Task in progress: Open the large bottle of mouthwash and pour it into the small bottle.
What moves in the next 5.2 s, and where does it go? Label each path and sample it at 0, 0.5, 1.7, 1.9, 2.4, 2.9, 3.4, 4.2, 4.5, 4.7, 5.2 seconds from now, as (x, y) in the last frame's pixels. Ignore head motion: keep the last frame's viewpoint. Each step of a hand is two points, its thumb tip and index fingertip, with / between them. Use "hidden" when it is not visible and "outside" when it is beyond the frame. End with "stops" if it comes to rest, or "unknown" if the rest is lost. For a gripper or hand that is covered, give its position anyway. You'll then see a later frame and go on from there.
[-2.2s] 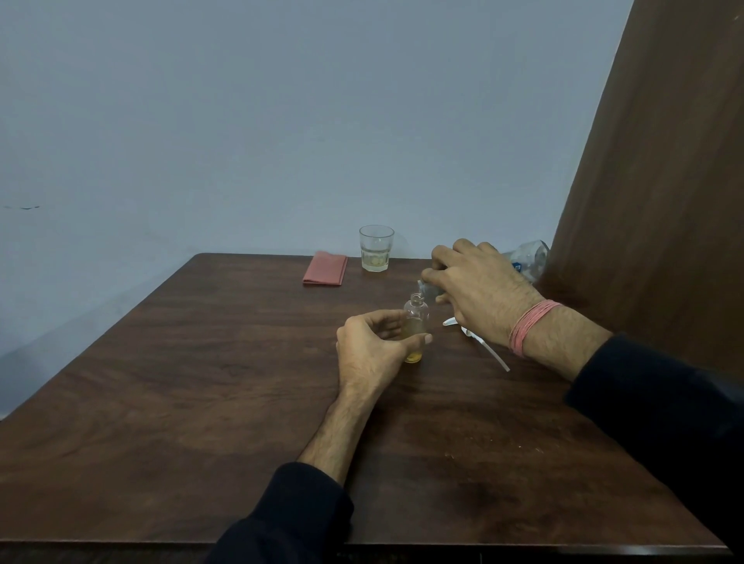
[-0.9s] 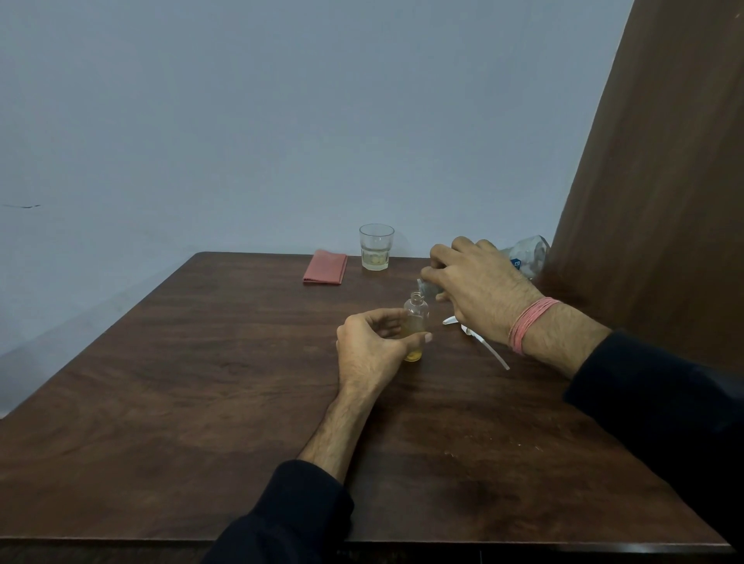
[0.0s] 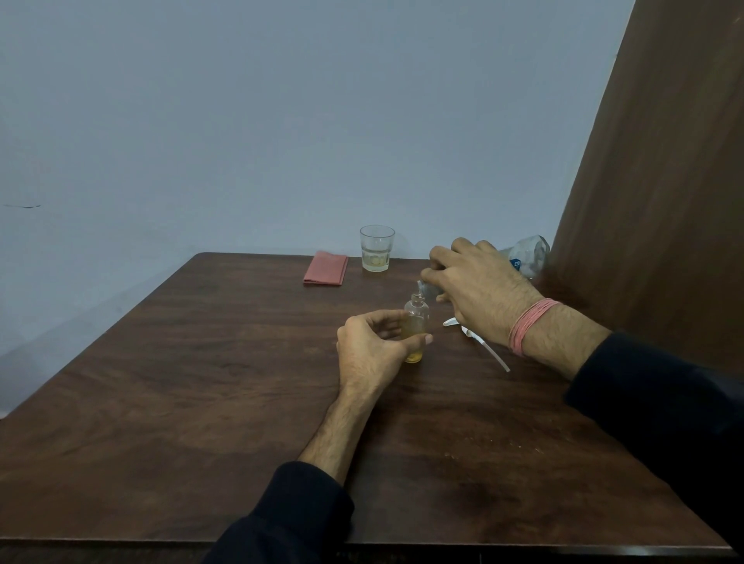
large Listerine mouthwash bottle: (502, 264) (503, 263) (500, 259) (499, 258) (493, 256) (489, 252) (482, 248) (467, 238) (465, 237) (462, 235) (451, 233)
right hand: (435, 295)/(425, 275) (433, 295)/(422, 274) (435, 295)/(419, 273) (435, 295)/(419, 273) (437, 292)/(418, 272) (439, 290)/(419, 273) (439, 288)/(423, 275) (434, 276)/(420, 272) (431, 274)/(421, 275) (432, 274)/(422, 273) (426, 277)/(431, 280)

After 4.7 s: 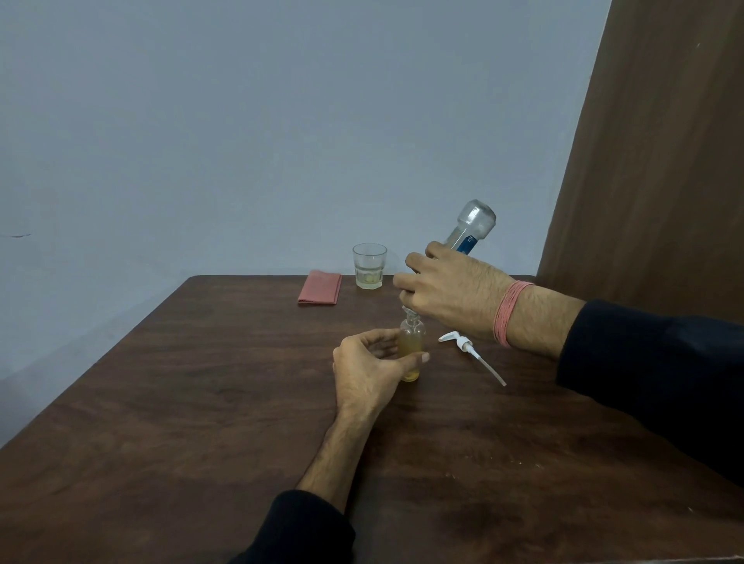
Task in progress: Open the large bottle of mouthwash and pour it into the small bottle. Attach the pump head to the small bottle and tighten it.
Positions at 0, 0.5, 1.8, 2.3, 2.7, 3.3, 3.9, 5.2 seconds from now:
large Listerine mouthwash bottle: (452, 254) (441, 252) (438, 249) (443, 248) (442, 247) (455, 252) (512, 303) (550, 330)
right hand: (425, 292)/(415, 291) (420, 296)/(424, 298) (416, 293)/(418, 297) (420, 291)/(414, 295) (419, 291)/(415, 296) (430, 299)/(406, 298) (488, 277)/(485, 258) (587, 261)/(585, 240)

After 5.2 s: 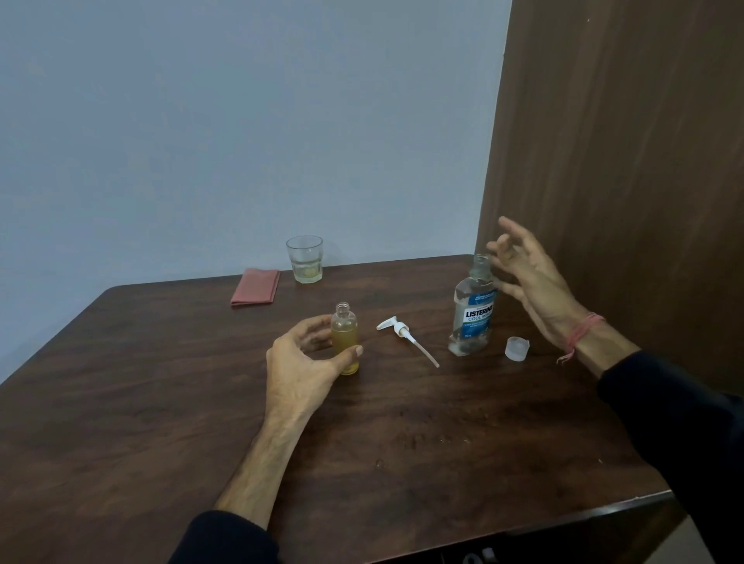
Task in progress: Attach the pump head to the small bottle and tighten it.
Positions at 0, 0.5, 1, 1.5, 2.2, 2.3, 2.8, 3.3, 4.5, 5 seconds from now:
large Listerine mouthwash bottle: (473, 309) (475, 325) (465, 320) (451, 339) (471, 322) (469, 322) (461, 313) (469, 305) (464, 300) (464, 300)
right hand: (497, 239)/(501, 218) (454, 261)/(480, 240) (457, 272)/(476, 251) (420, 263)/(431, 242) (446, 267)/(456, 262) (449, 275)/(458, 266) (436, 306)/(467, 271) (441, 324)/(480, 271) (433, 281)/(447, 263) (385, 330)/(397, 322)

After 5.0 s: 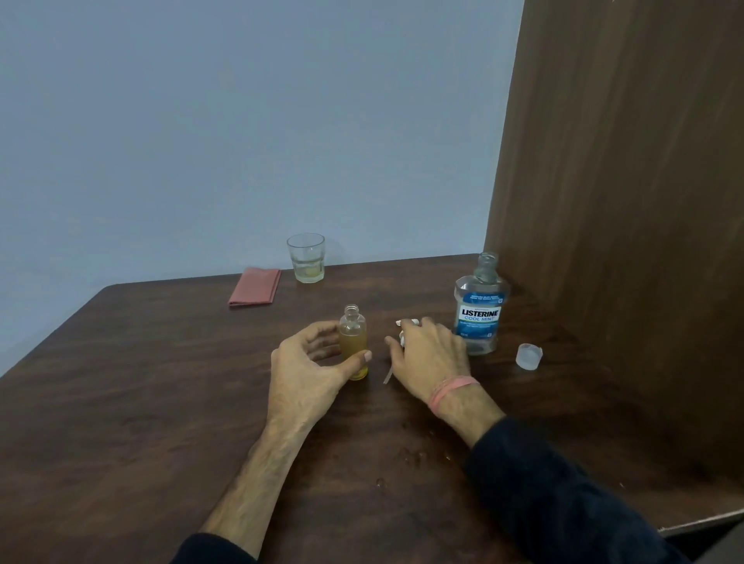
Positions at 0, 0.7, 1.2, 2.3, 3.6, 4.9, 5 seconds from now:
small clear bottle: (353, 342) (360, 344) (365, 346) (367, 352) (367, 352) (375, 354) (375, 354)
white pump head with tube: (403, 337) (425, 283) (402, 289) (366, 308) (367, 310) (374, 309) (374, 308)
left hand: (373, 357)/(349, 325) (376, 358)/(352, 328) (380, 358)/(360, 328) (381, 357)/(363, 330) (382, 360)/(362, 334) (387, 360)/(371, 337) (388, 359)/(370, 336)
right hand: (388, 334)/(402, 326) (414, 294)/(444, 261) (400, 302)/(415, 262) (363, 325)/(364, 296) (366, 321)/(372, 304) (371, 325)/(376, 307) (371, 325)/(378, 306)

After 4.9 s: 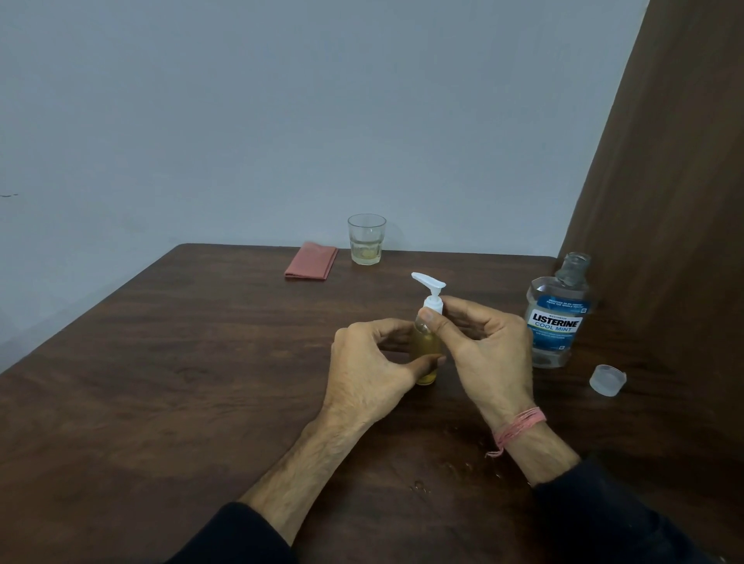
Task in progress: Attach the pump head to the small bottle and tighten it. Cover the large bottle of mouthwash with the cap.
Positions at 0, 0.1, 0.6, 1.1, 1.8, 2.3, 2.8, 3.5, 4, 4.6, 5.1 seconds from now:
large Listerine mouthwash bottle: (556, 315) (556, 315) (556, 315) (556, 315) (557, 314) (555, 341) (555, 346) (553, 345) (553, 346) (551, 344) (542, 328)
small clear bottle: (427, 347) (426, 347) (427, 342) (427, 330) stops
translucent bottle cap: (607, 380) (607, 380) (607, 380) (607, 380) (638, 370) (613, 258) (587, 280) (580, 287) (577, 289) (573, 287) (563, 274)
left hand: (440, 356)/(424, 328) (441, 355)/(424, 326) (439, 356)/(420, 326) (461, 350)/(402, 295) (585, 339)/(518, 268) (569, 355)/(555, 323) (567, 355)/(552, 323) (568, 357)/(550, 327) (568, 359)/(550, 329) (552, 383)/(530, 340) (485, 397)/(460, 370)
right hand: (428, 315)/(436, 296) (428, 315)/(438, 295) (425, 311)/(435, 290) (496, 330)/(515, 308) (608, 376)/(620, 361) (613, 264)/(613, 247) (574, 289)/(584, 269) (603, 281)/(580, 265) (589, 291)/(571, 264) (564, 352)/(575, 299) (546, 366)/(539, 328)

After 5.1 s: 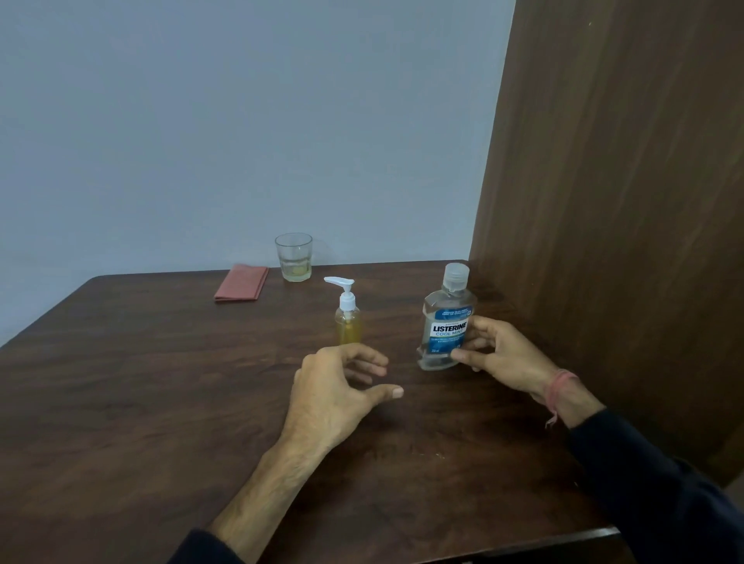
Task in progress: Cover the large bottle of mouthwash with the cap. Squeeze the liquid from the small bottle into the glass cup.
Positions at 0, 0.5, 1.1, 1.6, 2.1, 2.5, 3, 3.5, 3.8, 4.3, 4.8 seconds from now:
white pump head with tube: (346, 297) (346, 297) (353, 296) (355, 288) (348, 286) (355, 296) (346, 317) (347, 316) stops
clear glass cup: (294, 257) (294, 257) (294, 257) (294, 257) (299, 254) (304, 305) (292, 317) (293, 313) (292, 313) (298, 317) (303, 320)
left hand: (400, 388)/(379, 368) (372, 364)/(335, 327) (340, 370)/(344, 333) (305, 286)/(275, 260) (320, 254)/(286, 247) (324, 331)/(300, 283) (316, 338)/(291, 285) (318, 333)/(291, 282) (317, 337)/(289, 284) (323, 344)/(298, 287) (328, 343)/(301, 289)
right hand: (452, 354)/(446, 323) (461, 345)/(476, 301) (338, 354)/(368, 269) (338, 332)/(362, 274) (335, 330)/(351, 271) (348, 329)/(353, 276) (341, 342)/(335, 300) (341, 339)/(340, 301) stops

